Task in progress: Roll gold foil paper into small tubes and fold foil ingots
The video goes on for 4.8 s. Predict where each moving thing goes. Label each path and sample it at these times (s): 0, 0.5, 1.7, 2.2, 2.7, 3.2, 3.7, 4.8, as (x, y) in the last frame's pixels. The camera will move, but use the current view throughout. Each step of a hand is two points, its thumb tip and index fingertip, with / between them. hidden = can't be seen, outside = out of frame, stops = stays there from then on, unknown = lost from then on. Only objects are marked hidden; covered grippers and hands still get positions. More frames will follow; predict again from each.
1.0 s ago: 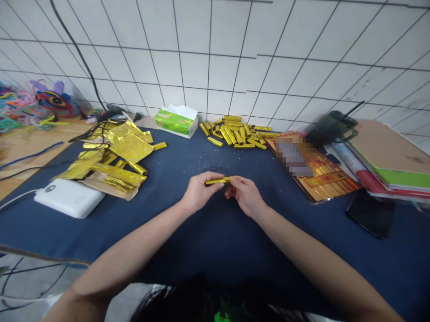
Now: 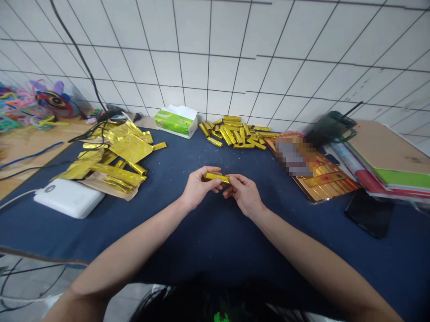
small folded gold foil bar: (218, 178) (215, 172) (222, 174) (211, 162) (209, 152) (216, 141) stops
left hand: (223, 181)/(220, 171) (218, 174)/(215, 170) (214, 170)/(211, 174) (202, 159)/(198, 164) (203, 142)/(202, 144) (208, 133)/(207, 134) (177, 138)/(178, 137) unknown

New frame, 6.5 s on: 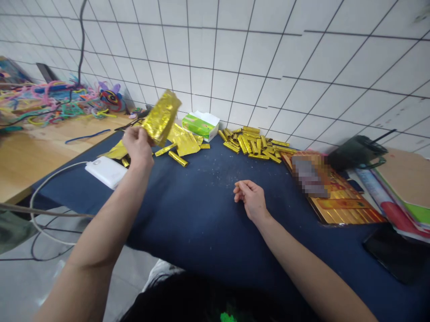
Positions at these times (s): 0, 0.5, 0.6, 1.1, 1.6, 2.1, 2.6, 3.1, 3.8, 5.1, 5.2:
gold foil sheet with brown backing: (161, 117) (229, 177) (228, 178) (226, 184) (235, 184) (233, 184) (234, 186) (234, 186) (236, 186) (224, 181) (223, 181)
left hand: (144, 130)/(148, 131) (213, 168)/(211, 168) (210, 166)/(209, 167) (233, 198)/(234, 192) (230, 202)/(234, 203) (241, 228)/(241, 203) (235, 186)/(240, 180) (238, 198)/(238, 173) (237, 196)/(234, 174) (214, 192)/(216, 194) (213, 191)/(216, 193)
right hand: (239, 182)/(237, 186) (245, 184)/(245, 170) (245, 184)/(241, 180) (239, 188)/(242, 195) (254, 176)/(253, 184) (219, 200)/(216, 187) (230, 191)/(229, 174) (229, 195)/(231, 174) (242, 237)/(238, 214) (243, 195)/(239, 196) (242, 194)/(239, 196)

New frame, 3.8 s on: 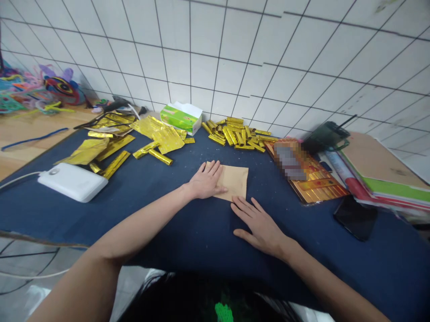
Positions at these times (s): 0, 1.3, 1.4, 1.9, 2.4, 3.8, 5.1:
gold foil sheet with brown backing: (227, 182) (218, 180) (217, 181) (219, 182) (219, 182) (211, 182) (215, 180)
left hand: (227, 189)/(222, 167) (203, 189)/(206, 190) (203, 188)/(205, 189) (203, 187)/(205, 184) (208, 188)/(215, 181) (229, 230)/(221, 192) (219, 216)/(216, 187)
right hand: (236, 229)/(229, 207) (233, 188)/(229, 189) (232, 187)/(229, 189) (232, 188)/(229, 187) (230, 188)/(228, 187) (231, 191)/(227, 180) (219, 211)/(221, 191)

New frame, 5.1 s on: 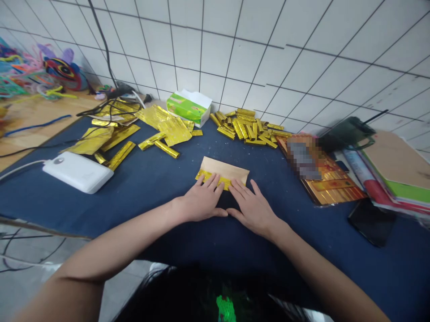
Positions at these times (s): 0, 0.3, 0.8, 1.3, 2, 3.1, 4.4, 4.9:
gold foil sheet with brown backing: (223, 176) (229, 181) (226, 189) (229, 196) (228, 189) (225, 189) (225, 187) (226, 184)
left hand: (228, 213)/(224, 183) (226, 208)/(223, 182) (219, 196)/(222, 186) (212, 198)/(233, 190) (235, 224)/(228, 187) (235, 225)/(227, 186) (214, 208)/(218, 185) (218, 188)/(215, 188)
right hand: (227, 208)/(229, 187) (220, 229)/(223, 209) (208, 263)/(201, 219) (244, 182)/(243, 170) (245, 177)/(245, 180) (228, 199)/(224, 184) (233, 204)/(228, 192) (236, 190)/(233, 196)

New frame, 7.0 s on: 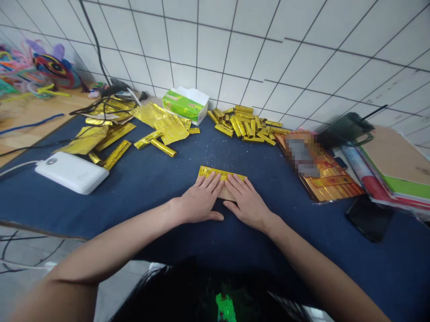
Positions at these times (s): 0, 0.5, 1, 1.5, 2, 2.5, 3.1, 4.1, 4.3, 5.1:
left hand: (223, 217)/(224, 182) (220, 203)/(221, 182) (213, 179)/(216, 179) (216, 188)/(218, 185) (216, 199)/(221, 185) (223, 215)/(223, 179) (219, 199)/(222, 178) (215, 197)/(223, 180) (215, 197)/(223, 179) (218, 198)/(222, 174)
right hand: (225, 201)/(224, 181) (230, 194)/(227, 187) (233, 184)/(233, 187) (232, 186)/(226, 183) (234, 189)/(223, 183) (226, 207)/(223, 182) (215, 231)/(218, 207) (224, 204)/(221, 184) stops

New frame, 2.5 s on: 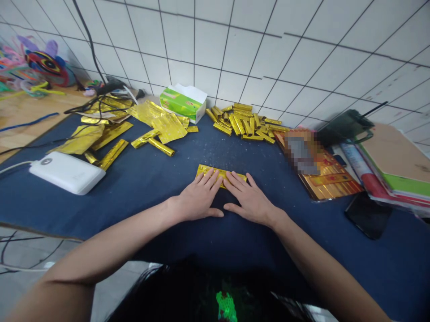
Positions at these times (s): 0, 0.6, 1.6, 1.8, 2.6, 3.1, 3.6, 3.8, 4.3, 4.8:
gold foil sheet with brown backing: (222, 178) (221, 187) stops
left hand: (222, 214)/(222, 178) (218, 198)/(221, 177) (214, 196)/(222, 179) (214, 196)/(222, 178) (217, 197)/(221, 173) (219, 197)/(219, 173) (217, 190)/(217, 169) (217, 192)/(218, 173) (218, 193)/(219, 173) (213, 171)/(212, 168)
right hand: (225, 206)/(222, 181) (214, 230)/(217, 206) (222, 203)/(220, 183) stops

